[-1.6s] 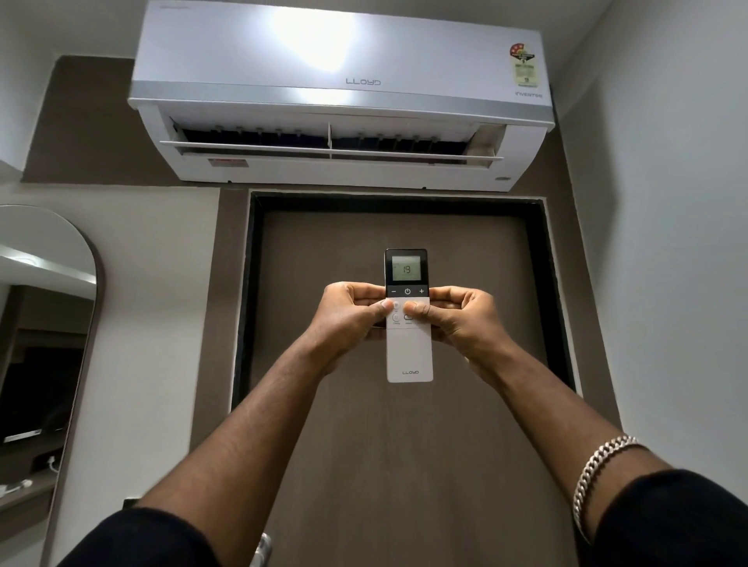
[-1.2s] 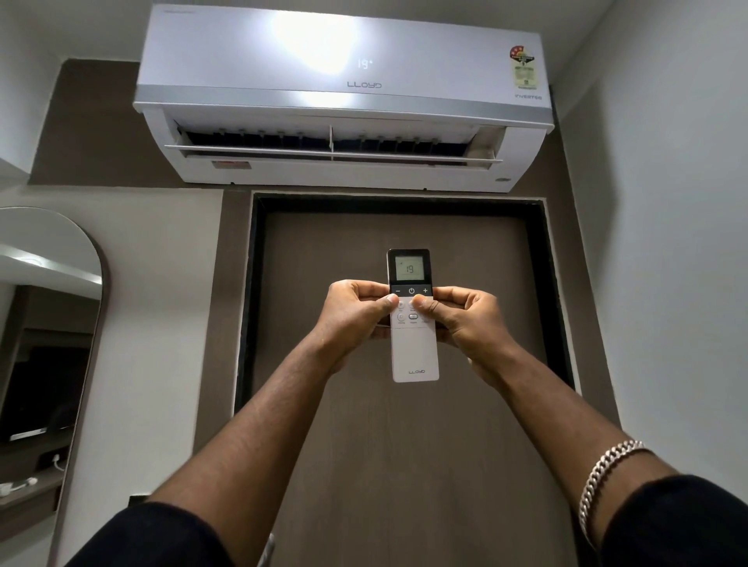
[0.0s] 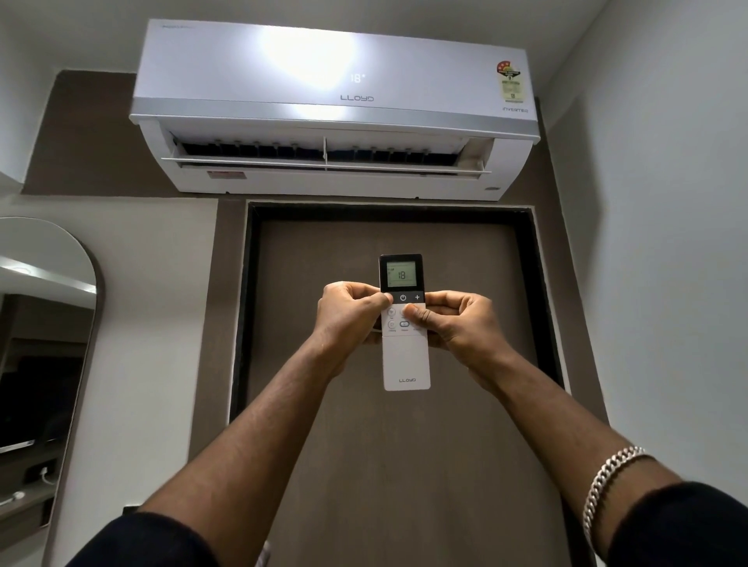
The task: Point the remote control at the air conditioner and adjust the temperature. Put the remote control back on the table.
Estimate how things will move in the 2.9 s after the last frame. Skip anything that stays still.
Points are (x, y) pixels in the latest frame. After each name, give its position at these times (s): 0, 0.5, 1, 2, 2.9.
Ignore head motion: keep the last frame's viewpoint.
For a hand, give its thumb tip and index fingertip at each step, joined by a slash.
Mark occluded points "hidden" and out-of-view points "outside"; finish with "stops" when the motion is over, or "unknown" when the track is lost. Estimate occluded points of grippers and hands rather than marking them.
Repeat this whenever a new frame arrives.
white air conditioner remote: (404, 321) (405, 319) (418, 321) (424, 331) outside
left hand: (388, 292)/(387, 302) (389, 288)/(388, 300) (401, 291)/(400, 303) (408, 307)/(407, 313) outside
right hand: (408, 310)/(415, 301) (410, 308)/(416, 300) (422, 310)/(429, 301) (428, 323)/(434, 314) outside

